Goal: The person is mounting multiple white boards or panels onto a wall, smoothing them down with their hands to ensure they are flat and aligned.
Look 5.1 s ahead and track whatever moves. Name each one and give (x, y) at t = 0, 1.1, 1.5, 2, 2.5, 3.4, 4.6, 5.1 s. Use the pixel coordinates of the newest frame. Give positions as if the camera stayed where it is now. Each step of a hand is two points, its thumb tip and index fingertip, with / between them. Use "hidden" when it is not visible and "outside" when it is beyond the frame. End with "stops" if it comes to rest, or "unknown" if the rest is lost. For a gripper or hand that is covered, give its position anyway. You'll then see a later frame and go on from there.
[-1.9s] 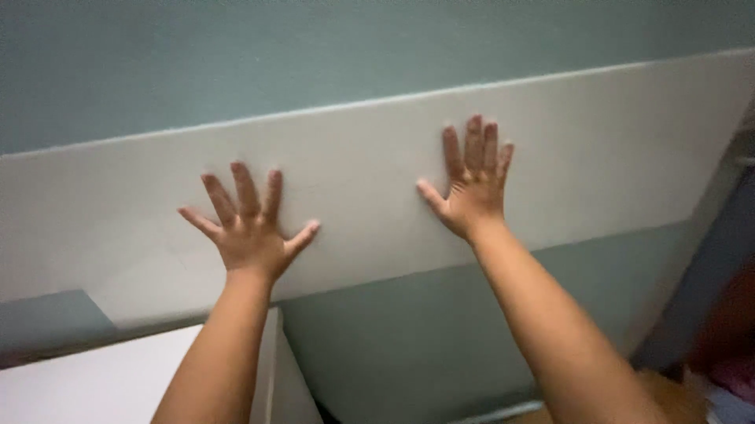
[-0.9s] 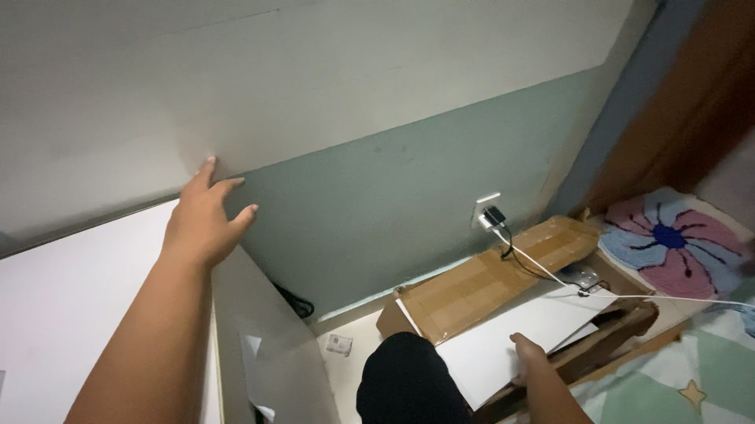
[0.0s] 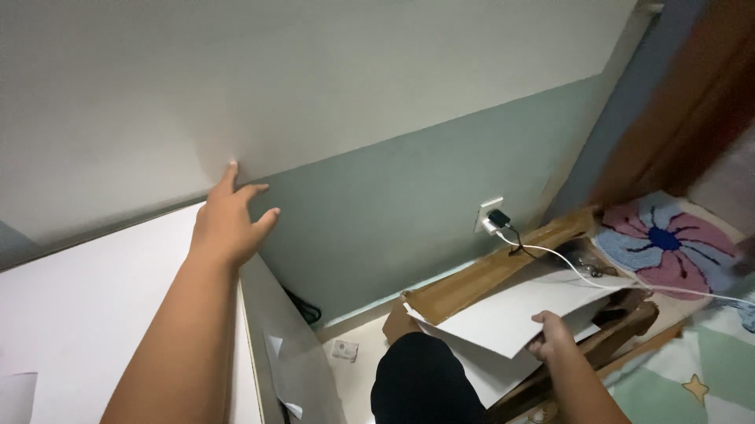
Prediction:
glossy white rectangular panel: (525, 310) (368, 194) (457, 106) (280, 68) outside (20, 20) outside outside
left hand: (274, 213)/(265, 191) (212, 164)/(257, 164) (183, 190)/(221, 158) (13, 161)/(10, 146) outside outside outside outside
right hand: (533, 319)/(532, 319) (488, 222)/(484, 201) (311, 259)/(326, 263) (496, 134)/(500, 153) (379, 27)/(383, 42) (255, 108)/(254, 96) outside outside

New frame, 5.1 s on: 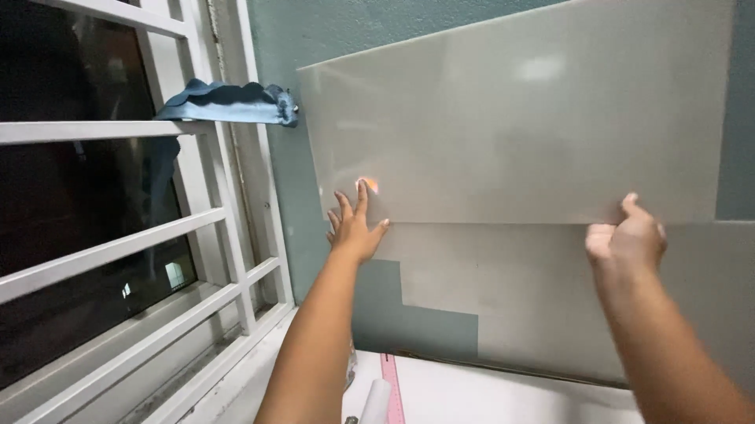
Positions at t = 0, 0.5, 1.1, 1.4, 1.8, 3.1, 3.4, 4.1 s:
left hand: (386, 220)/(360, 184) (369, 228)/(341, 191) (361, 209)/(337, 201) (364, 204)/(328, 210) (362, 205)/(326, 213) (450, 200)/(397, 151) (447, 199)/(403, 144) (446, 202)/(428, 138)
right hand: (631, 198)/(640, 211) (636, 180)/(734, 138) (641, 201)/(750, 158) (651, 193)/(726, 162) unknown

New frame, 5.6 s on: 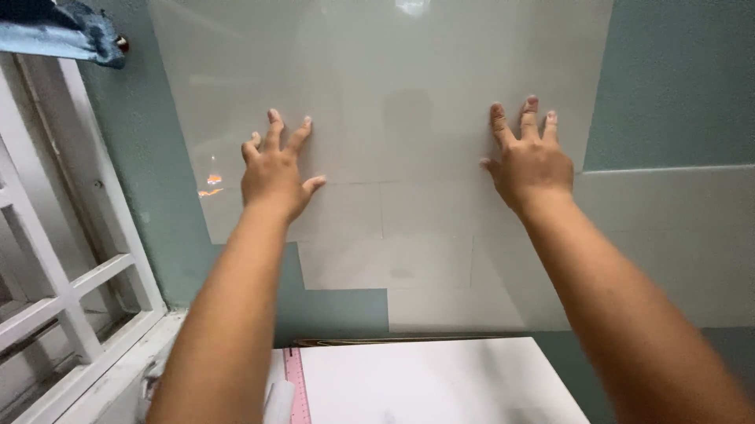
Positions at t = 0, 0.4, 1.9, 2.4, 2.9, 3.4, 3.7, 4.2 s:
glossy white rectangular panel: (383, 82) (390, 86) outside outside outside outside outside outside
left hand: (319, 180)/(305, 124) (293, 170)/(275, 113) outside outside outside outside outside (419, 344)/(391, 306)
right hand: (489, 164)/(495, 107) (519, 129)/(540, 104) unknown

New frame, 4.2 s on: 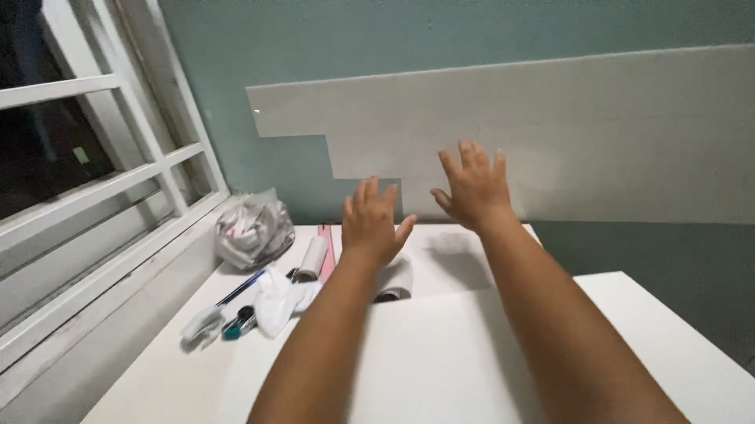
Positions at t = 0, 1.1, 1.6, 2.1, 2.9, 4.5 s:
glossy white rectangular panel: (466, 365) (466, 365) (466, 365) (466, 365) (468, 402) outside
left hand: (413, 217)/(393, 189) (400, 230)/(379, 221) (396, 229)/(377, 224) (381, 238)/(377, 235) (265, 406)/(223, 385) outside/(680, 386)
right hand: (436, 193)/(443, 154) (456, 166)/(469, 126) (434, 170)/(438, 160) (328, 232)/(324, 229) (643, 314)/(693, 340) outside

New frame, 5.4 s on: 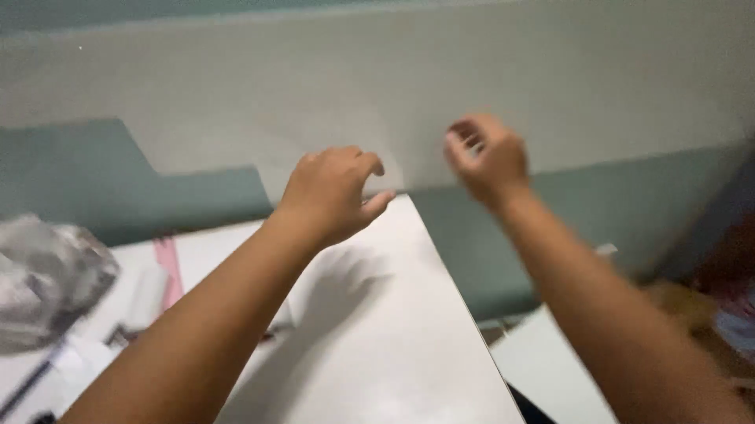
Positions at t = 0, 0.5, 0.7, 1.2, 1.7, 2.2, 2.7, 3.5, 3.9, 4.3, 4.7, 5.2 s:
left hand: (388, 195)/(376, 175) (281, 175)/(272, 161) (258, 227)/(241, 205) outside/(251, 381) outside outside (223, 415)/(155, 369) (175, 204)/(151, 188) (196, 127)/(145, 94) (247, 141)/(205, 99) (262, 134)/(226, 89) (257, 115)/(225, 92)
right hand: (450, 138)/(455, 135) (387, 178)/(391, 175) (403, 210)/(404, 203) (471, 373)/(463, 344) (490, 419)/(483, 387) outside (386, 384)/(388, 348) (310, 172)/(312, 143) (287, 112)/(298, 59) (291, 146)/(296, 99) (289, 145)/(282, 102) (288, 131)/(290, 100)

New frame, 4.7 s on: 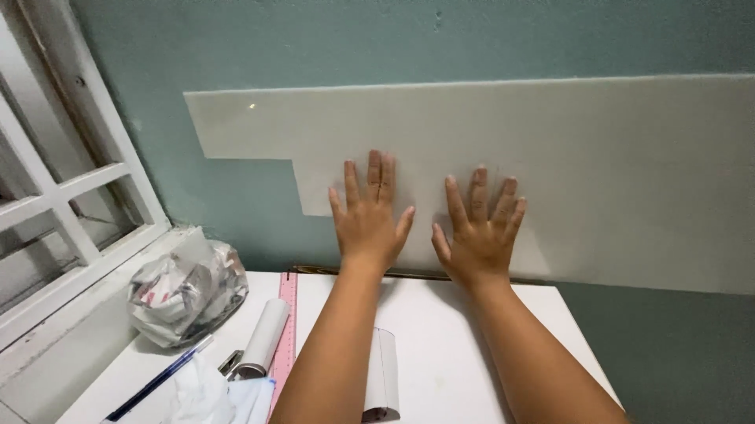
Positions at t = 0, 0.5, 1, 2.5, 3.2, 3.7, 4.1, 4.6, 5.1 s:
left hand: (413, 213)/(391, 163) (414, 192)/(389, 166) (415, 181)/(374, 140) (421, 201)/(387, 159) (421, 199)/(385, 159) (421, 200)/(386, 159) (460, 157)/(436, 100) (423, 156)/(375, 100) (380, 147)/(312, 111)
right hand: (438, 228)/(447, 183) (443, 213)/(456, 182) (462, 173)/(499, 132) (591, 98)/(664, 76) (576, 106)/(639, 92) (481, 145)/(553, 101) (466, 174)/(529, 134) (467, 173)/(527, 131) (474, 172)/(531, 132)

